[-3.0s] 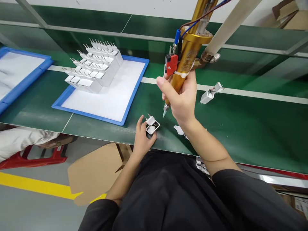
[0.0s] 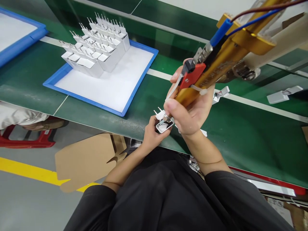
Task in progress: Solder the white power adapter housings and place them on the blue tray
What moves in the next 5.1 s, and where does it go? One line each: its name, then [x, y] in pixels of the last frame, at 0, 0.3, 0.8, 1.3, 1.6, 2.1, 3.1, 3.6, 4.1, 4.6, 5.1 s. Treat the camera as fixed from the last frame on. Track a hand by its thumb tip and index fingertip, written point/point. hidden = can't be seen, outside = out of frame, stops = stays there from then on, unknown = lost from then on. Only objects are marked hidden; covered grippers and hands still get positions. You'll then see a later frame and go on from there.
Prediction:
gold dispensing gun with red switch: [219, 64] [214, 58] [216, 58] [217, 56] [217, 56] [218, 53] [225, 45] [247, 78] [234, 65] [215, 47] [203, 60]
white power adapter housing: [164, 123] [155, 123] [159, 122] [159, 122] [160, 122] [161, 127] [149, 85] [152, 90] stops
white power adapter housing: [219, 96] [219, 96] [219, 96] [219, 96] [219, 96] [219, 96] [219, 96] [194, 102] [163, 111] [152, 117] [157, 119]
left hand: [170, 128]/[163, 119] [159, 126]/[155, 120] [163, 126]/[161, 116] [161, 126]/[160, 113] [158, 125]/[162, 114] [163, 131]/[164, 122] [153, 90]/[145, 71] unknown
right hand: [171, 102]/[177, 85] [183, 79]/[197, 74] [190, 64]/[200, 64] [200, 62]/[198, 61] [197, 62]/[197, 63] [207, 55]/[194, 61] [205, 63]/[205, 68] [227, 90]/[230, 100] unknown

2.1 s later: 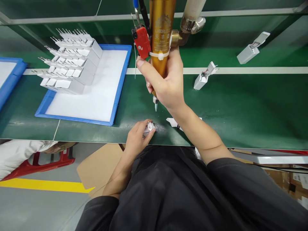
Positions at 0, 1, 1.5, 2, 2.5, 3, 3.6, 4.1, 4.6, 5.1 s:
gold dispensing gun with red switch: [161, 37] [183, 19] [225, 50] [199, 41] [162, 28] [151, 50] [145, 54] [144, 54] [148, 59] [150, 63]
white power adapter housing: [149, 128] [128, 87] [126, 92] stops
white power adapter housing: [203, 78] [203, 78] [176, 94] [145, 112] [140, 120] [144, 121] [141, 123] [141, 124] [150, 127] [150, 123]
left hand: [154, 130]/[152, 122] [135, 91]/[121, 74] unknown
right hand: [140, 48]/[147, 53] [167, 49]/[172, 54] [205, 71]/[214, 80] unknown

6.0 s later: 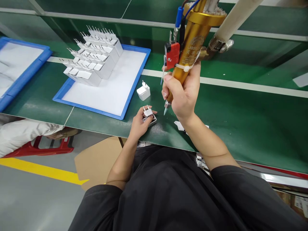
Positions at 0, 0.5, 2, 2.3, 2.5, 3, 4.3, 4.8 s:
gold dispensing gun with red switch: [193, 45] [191, 44] [204, 21] [208, 24] [205, 30] [181, 52] [176, 57] [175, 61]
white power adapter housing: [149, 116] [149, 120] [146, 94] stops
white power adapter housing: hidden hidden [152, 47] [158, 109] [159, 118] [157, 118] [155, 120] [161, 123]
left hand: [152, 116]/[152, 108] [153, 120]/[152, 112] [154, 56]/[149, 30] [154, 119]/[151, 99] [156, 128]/[157, 116] [161, 123]/[156, 118] [159, 124]/[154, 117] [169, 124]/[163, 117]
right hand: [169, 74]/[175, 63] [167, 74]/[169, 68] [179, 58]/[185, 51] [183, 52]/[187, 48] [181, 51]/[187, 50] [151, 84]/[162, 72] [148, 91]/[162, 81] [151, 93]/[160, 84]

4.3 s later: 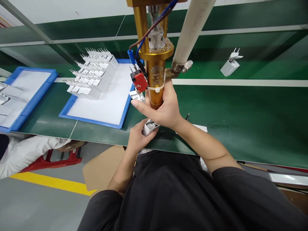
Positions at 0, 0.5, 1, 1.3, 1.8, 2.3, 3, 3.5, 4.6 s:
gold dispensing gun with red switch: [156, 71] [155, 74] [158, 73] [160, 68] [170, 56] [169, 55] [168, 56] [169, 57] [176, 59]
white power adapter housing: [136, 95] [136, 95] [136, 95] [136, 95] [136, 95] [136, 95] [136, 95] [136, 95] [71, 112]
white power adapter housing: [140, 100] [140, 100] [140, 100] [140, 100] [140, 100] [140, 100] [140, 100] [140, 100] [83, 113]
white power adapter housing: [151, 127] [157, 129] [157, 128] [154, 122] [145, 124] [146, 121] [146, 127] [146, 107] [84, 116]
left hand: [156, 130]/[151, 123] [166, 129]/[160, 123] [167, 128]/[158, 119] [161, 127]/[156, 123] [151, 129]/[146, 124] [147, 124]/[148, 113] [151, 127]/[150, 122] [151, 109]/[140, 89] [84, 109]/[80, 99]
right hand: [134, 103]/[147, 92] [138, 104]/[145, 95] [140, 103]/[144, 88] [144, 97]/[147, 91] [146, 85]/[157, 75] [147, 84]/[155, 76] [146, 84]/[155, 76] [148, 84]/[158, 76] [152, 84]/[164, 75]

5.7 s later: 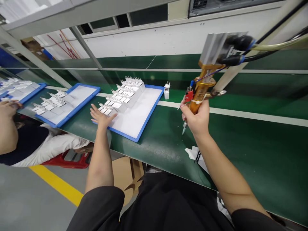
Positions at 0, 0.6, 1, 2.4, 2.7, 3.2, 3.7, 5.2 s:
gold dispensing gun with red switch: [201, 92] [197, 90] [205, 89] [189, 102] [187, 103] [187, 103] [189, 102] [197, 96]
white power adapter housing: [167, 92] [167, 87] [163, 122] [168, 145] [168, 145] [168, 145] [168, 144] [165, 145]
left hand: [117, 115]/[92, 106] [170, 92]/[166, 89] [166, 125]/[163, 119] [174, 150]/[168, 140] [173, 149]/[169, 139] [174, 150]/[169, 140] [174, 149]/[168, 143] [168, 146]/[163, 142]
right hand: [181, 105]/[190, 101] [181, 104]/[187, 101] [183, 106]/[192, 101] [164, 124]/[176, 112] [163, 124]/[173, 112] [167, 122]/[173, 111] [163, 124]/[173, 116] [176, 111]/[184, 104]

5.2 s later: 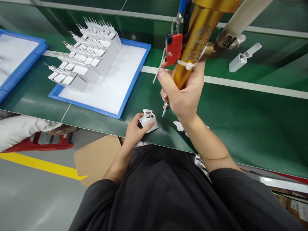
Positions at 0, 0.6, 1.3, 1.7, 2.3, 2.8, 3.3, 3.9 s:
gold dispensing gun with red switch: [197, 40] [199, 38] [195, 40] [201, 43] [210, 45] [188, 35] [198, 45] [199, 33]
white power adapter housing: [149, 121] [148, 115] [147, 119] [129, 103] [101, 90] [95, 92] stops
white power adapter housing: [239, 62] [239, 62] [239, 62] [239, 62] [239, 62] [239, 62] [172, 48] [143, 120]
left hand: [152, 123]/[147, 119] [150, 116]/[150, 107] [153, 120]/[149, 113] [137, 108]/[128, 97] [107, 86]/[83, 71] unknown
right hand: [162, 71]/[173, 61] [160, 70]/[174, 62] [162, 70]/[174, 65] [163, 68]/[176, 62] [168, 72]/[179, 66] [166, 58]/[168, 62] [174, 64]/[180, 67] [169, 66]/[177, 63]

